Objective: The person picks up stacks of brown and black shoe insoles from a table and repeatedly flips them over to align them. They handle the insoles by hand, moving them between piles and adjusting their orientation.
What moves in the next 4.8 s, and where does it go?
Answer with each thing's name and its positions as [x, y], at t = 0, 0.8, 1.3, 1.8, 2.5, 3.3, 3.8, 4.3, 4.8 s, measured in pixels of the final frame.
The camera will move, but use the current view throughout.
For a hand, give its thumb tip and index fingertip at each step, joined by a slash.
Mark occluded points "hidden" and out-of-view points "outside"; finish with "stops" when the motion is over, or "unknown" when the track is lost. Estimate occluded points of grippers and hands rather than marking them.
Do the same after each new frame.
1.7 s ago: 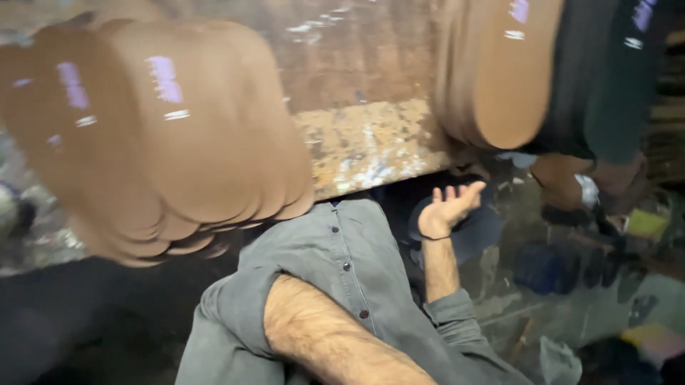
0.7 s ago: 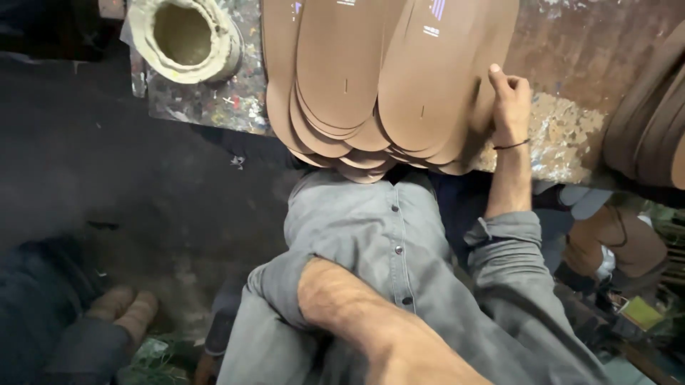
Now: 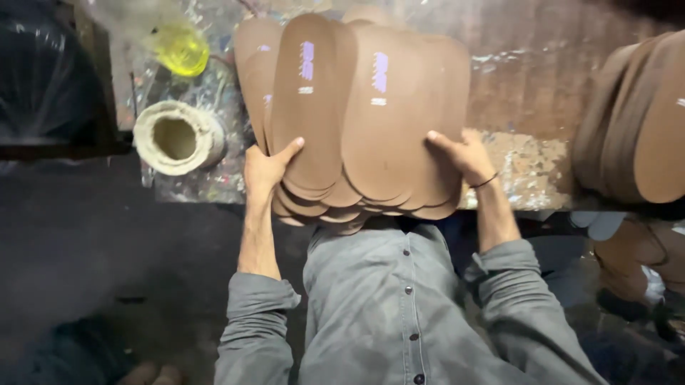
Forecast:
bunch of brown insoles with black backs: [428, 123] [545, 104] [555, 105] [625, 124] [533, 101] [511, 109] [435, 121] [504, 156] [494, 119]
left hand: [295, 139]/[275, 137] [292, 143]/[273, 140] [379, 148]/[354, 118] [446, 183]/[455, 148] [412, 143]/[401, 110] [411, 141]/[403, 115] [428, 139]/[382, 129] [481, 175]/[427, 122] [477, 157]/[497, 138]
right hand: [433, 138]/[432, 134] [556, 138]/[577, 109] [569, 128]/[576, 111] [639, 118]/[644, 109] [535, 131]/[556, 104] [556, 133]/[560, 104] [439, 151]/[452, 125] [515, 173]/[492, 154] [511, 179]/[566, 142]

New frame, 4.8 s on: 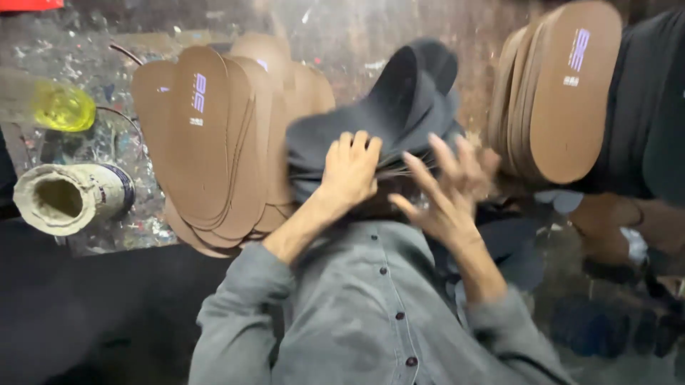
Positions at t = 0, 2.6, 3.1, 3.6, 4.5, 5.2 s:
bunch of brown insoles with black backs: [375, 134] [413, 153] [412, 205] [404, 200] [436, 208] [444, 198]
left hand: [368, 172]/[380, 153] [346, 176]/[357, 150] [351, 226]/[366, 207] [344, 200]/[338, 183] [401, 251]/[389, 213] [410, 276]/[404, 238]

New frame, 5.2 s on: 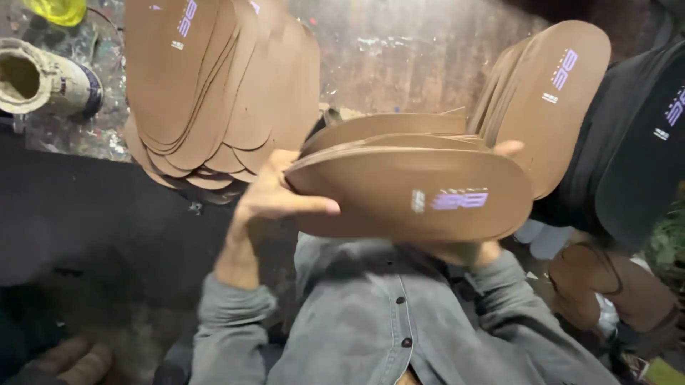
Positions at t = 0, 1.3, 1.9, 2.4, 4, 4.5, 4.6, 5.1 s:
bunch of brown insoles with black backs: [407, 182] [378, 170] [379, 179] [388, 169] [364, 146] [364, 149] [363, 141] [360, 156]
left hand: [330, 225]/[339, 191] [321, 170]/[325, 141] [332, 172]/[322, 129] [338, 171]/[337, 145] [319, 158]/[309, 146] stops
right hand: [579, 258]/[568, 241] [426, 194]/[425, 167] [422, 205]/[446, 174] [432, 187]/[459, 163] unknown

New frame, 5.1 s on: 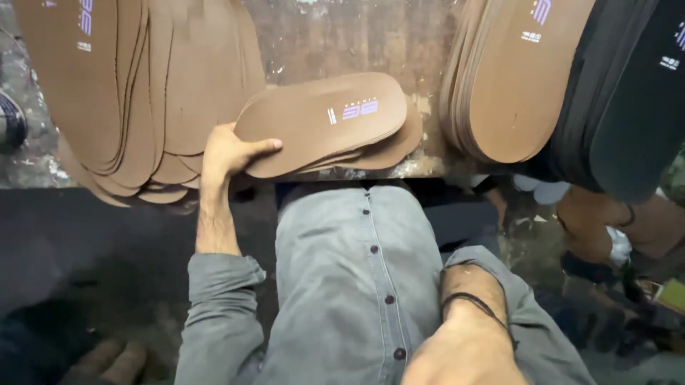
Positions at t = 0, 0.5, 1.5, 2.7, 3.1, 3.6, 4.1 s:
right hand: [510, 375]/outside [384, 115]/[406, 94] [377, 129]/[389, 126] [385, 144]/[397, 116] [382, 144]/[408, 131] [389, 137]/[404, 115] [388, 136]/[401, 119]

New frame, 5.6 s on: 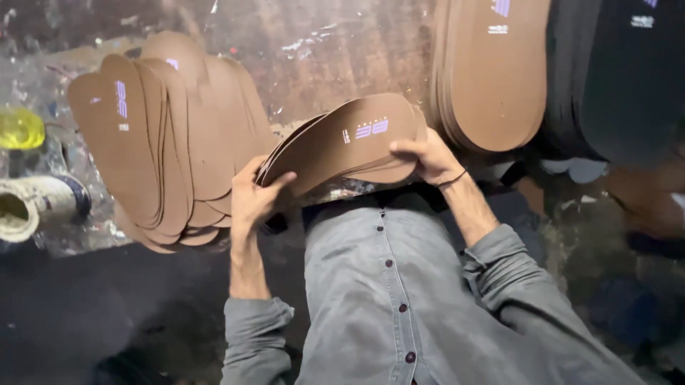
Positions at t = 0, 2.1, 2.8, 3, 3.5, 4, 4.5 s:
bunch of brown insoles with black backs: [345, 144] [303, 142] [510, 76] [513, 66] [498, 61] [523, 51] [514, 52]
left hand: [288, 170]/[272, 163] [235, 146]/[235, 109] [423, 162]/[404, 118] [504, 166]/[499, 154] [474, 114]/[433, 94] [499, 46]/[463, 4] [349, 134]/[339, 119]
right hand: [403, 139]/[407, 112] [341, 172]/[355, 155] [585, 63]/outside outside [669, 16]/outside [633, 44]/outside [459, 113]/[463, 73]

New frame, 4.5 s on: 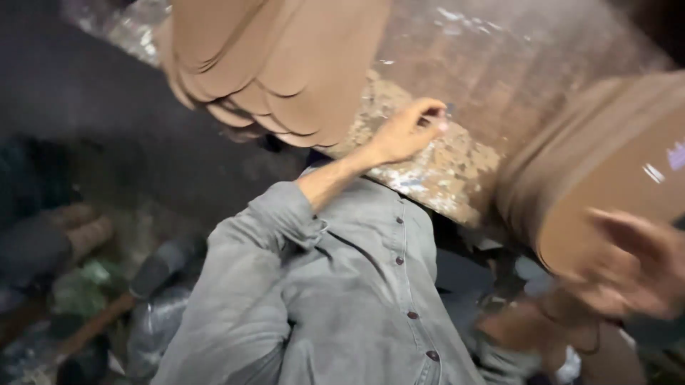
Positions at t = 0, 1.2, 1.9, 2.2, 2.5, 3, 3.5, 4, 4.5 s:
bunch of brown insoles with black backs: hidden [345, 18] [301, 23] [371, 53] [360, 58] [327, 40] [368, 49] [292, 25] [375, 74]
left hand: [443, 129]/[441, 108] [241, 17]/[222, 7] [230, 5]/[216, 12] [219, 1]/[214, 6] [224, 9]/[208, 14] [222, 6]/[210, 5] [225, 6]/[209, 15] [222, 3]/[208, 11] [212, 6]/outside
right hand: [575, 194]/[607, 166] [338, 58]/[342, 64] [324, 57]/outside [412, 76]/[424, 37] [372, 85]/[405, 61] [344, 79]/[356, 56] [364, 68]/[375, 44] [307, 47]/[325, 33] [377, 114]/[400, 84]

